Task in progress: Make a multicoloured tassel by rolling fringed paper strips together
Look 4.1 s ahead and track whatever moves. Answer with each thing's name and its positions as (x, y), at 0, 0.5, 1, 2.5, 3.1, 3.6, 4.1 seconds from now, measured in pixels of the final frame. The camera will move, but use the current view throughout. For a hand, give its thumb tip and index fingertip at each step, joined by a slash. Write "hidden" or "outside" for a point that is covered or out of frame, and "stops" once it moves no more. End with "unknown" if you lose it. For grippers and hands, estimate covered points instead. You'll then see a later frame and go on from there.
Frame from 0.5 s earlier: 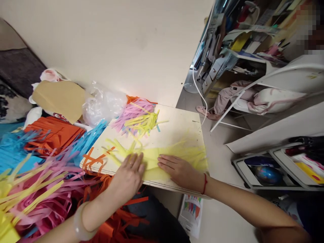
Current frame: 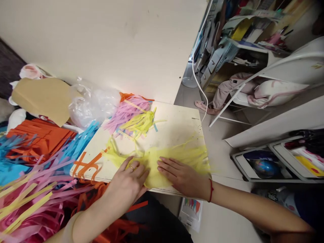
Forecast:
yellow fringed paper tassel: (153, 167) (158, 165) (156, 162) (157, 159) (159, 156) (157, 157) (161, 159)
left hand: (151, 183)/(149, 171) (158, 194)/(161, 174) (150, 164)/(149, 168) (148, 174)/(157, 161) (149, 166)/(154, 157) (150, 165)/(155, 159) (147, 169)/(154, 161)
right hand: (172, 179)/(157, 170) (169, 182)/(157, 176) (162, 156)/(168, 161) (161, 150)/(164, 152) (164, 165)/(164, 166) (163, 164)/(164, 164) (173, 164)/(172, 164)

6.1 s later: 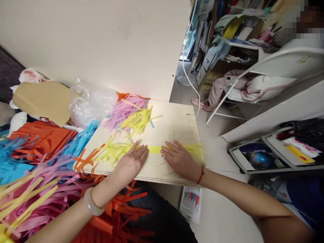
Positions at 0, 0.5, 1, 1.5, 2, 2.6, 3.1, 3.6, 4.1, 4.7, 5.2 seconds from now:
yellow fringed paper tassel: (154, 149) (152, 149) (154, 150) (151, 150) (150, 151) (145, 149) (148, 149) (149, 151) (150, 151) (152, 150) (153, 155)
left hand: (142, 156)/(150, 150) (147, 152)/(148, 152) (144, 155)/(147, 151) (140, 155)/(140, 154) (137, 152)/(135, 155) (139, 155)/(145, 153) (144, 151)/(143, 156) (139, 154)/(141, 154) (137, 151)/(136, 154) (140, 154)/(145, 152) (145, 155)/(151, 150)
right hand: (165, 157)/(161, 153) (156, 152)/(156, 153) (161, 152)/(162, 152) (164, 149)/(166, 151) (163, 146)/(166, 149) (153, 155)/(143, 150) (152, 151)/(151, 149) (157, 148)/(162, 151) (162, 146)/(165, 148) (168, 146)/(161, 147) (154, 161)/(154, 154)

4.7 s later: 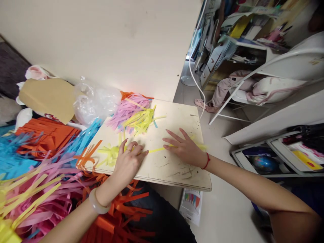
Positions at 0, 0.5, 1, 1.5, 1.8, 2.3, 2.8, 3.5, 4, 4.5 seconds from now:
yellow fringed paper tassel: (155, 150) (156, 156) (146, 184) (136, 181) (96, 186) (100, 178) (106, 170) (93, 168) (97, 164) (94, 164)
left hand: (143, 153)/(147, 152) (148, 155)/(154, 150) (130, 149)/(133, 142) (103, 160)/(116, 160) (48, 170)/(62, 177) (81, 155)/(96, 157) (111, 160)/(119, 159) (122, 163)/(126, 162) (125, 161)/(128, 163) (118, 163)/(129, 159)
right hand: (171, 147)/(164, 148) (157, 162)/(157, 154) (128, 171)/(124, 174) (114, 168)/(114, 167) (103, 107)/(104, 111) (88, 95)/(94, 97) (116, 161)/(114, 162) (131, 164)/(129, 163) (133, 157)/(134, 157) (134, 159)/(133, 159)

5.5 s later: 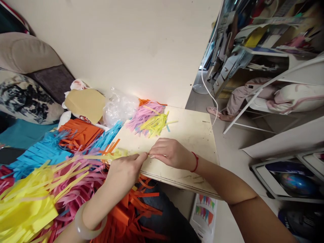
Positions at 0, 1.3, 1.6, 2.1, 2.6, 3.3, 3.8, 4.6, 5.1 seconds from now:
yellow fringed paper tassel: (119, 157) (131, 165) (138, 171) (139, 168) (151, 126) (147, 131) (149, 128) (166, 128) (164, 130)
stack of yellow fringed paper: (26, 204) (26, 204) (26, 204) (26, 204) (26, 204) outside outside hidden hidden
stack of pink fringed paper: (76, 181) (76, 181) (76, 181) (76, 181) (76, 181) (76, 181) (76, 181) (76, 181) (76, 191)
pink fringed paper tassel: (143, 115) (143, 115) (143, 115) (143, 115) (143, 115) (143, 115) (145, 113) (154, 118) (154, 118)
left hand: (133, 161)/(141, 161) (144, 158)/(144, 164) (146, 157)/(146, 151) (144, 153)/(141, 154) (89, 173)/(90, 163) (43, 206)/(47, 192) unknown
right hand: (150, 157)/(149, 157) (151, 157)/(147, 158) (151, 157)/(149, 156) (154, 148)/(158, 151) (171, 117)/(171, 116) (158, 135)/(155, 131) (160, 124)/(154, 119) (173, 120)/(166, 116) (148, 146)/(138, 144)

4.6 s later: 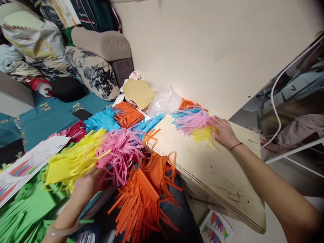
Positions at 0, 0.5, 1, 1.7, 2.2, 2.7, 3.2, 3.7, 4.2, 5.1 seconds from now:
stack of pink fringed paper: (119, 154) (120, 158) (103, 161) (75, 166) (73, 168) (71, 172) (66, 180) stops
stack of red fringed paper: (106, 184) (106, 184) (106, 184) (106, 184) (111, 164) (113, 161) (115, 148) (108, 147) (94, 145) (73, 142)
stack of blue fringed paper: (148, 125) (148, 125) (148, 125) (148, 125) (148, 125) (148, 125) (148, 125) (148, 125) (148, 125) (129, 142)
left hand: (103, 173)/(102, 173) (113, 141)/(110, 143) unknown
right hand: (214, 130)/(207, 123) (191, 145)/(182, 140) (137, 152)/(134, 153) (98, 184)/(101, 184) (110, 163)/(106, 157) (114, 148)/(112, 148) (121, 136)/(111, 135) (116, 158)/(102, 162) (123, 117)/(115, 113) (133, 141)/(133, 141)

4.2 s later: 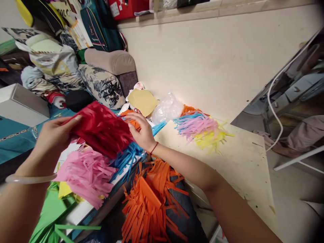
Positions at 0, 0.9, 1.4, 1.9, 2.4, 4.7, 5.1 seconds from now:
stack of red fringed paper: (105, 149) (86, 146) (72, 138) (101, 161) (116, 157) (109, 168) (109, 168)
stack of blue fringed paper: (132, 152) (134, 147) (134, 108) (135, 137) (137, 140) (131, 146) (131, 146)
red fringed paper sheet: hidden hidden hidden hidden hidden (206, 144) (206, 165)
right hand: (131, 123)/(123, 120) (138, 146)/(138, 146) (135, 103)/(138, 103) (123, 145)/(124, 145) (116, 151)/(117, 144) (218, 143)/(209, 141) (256, 166)/(246, 153)

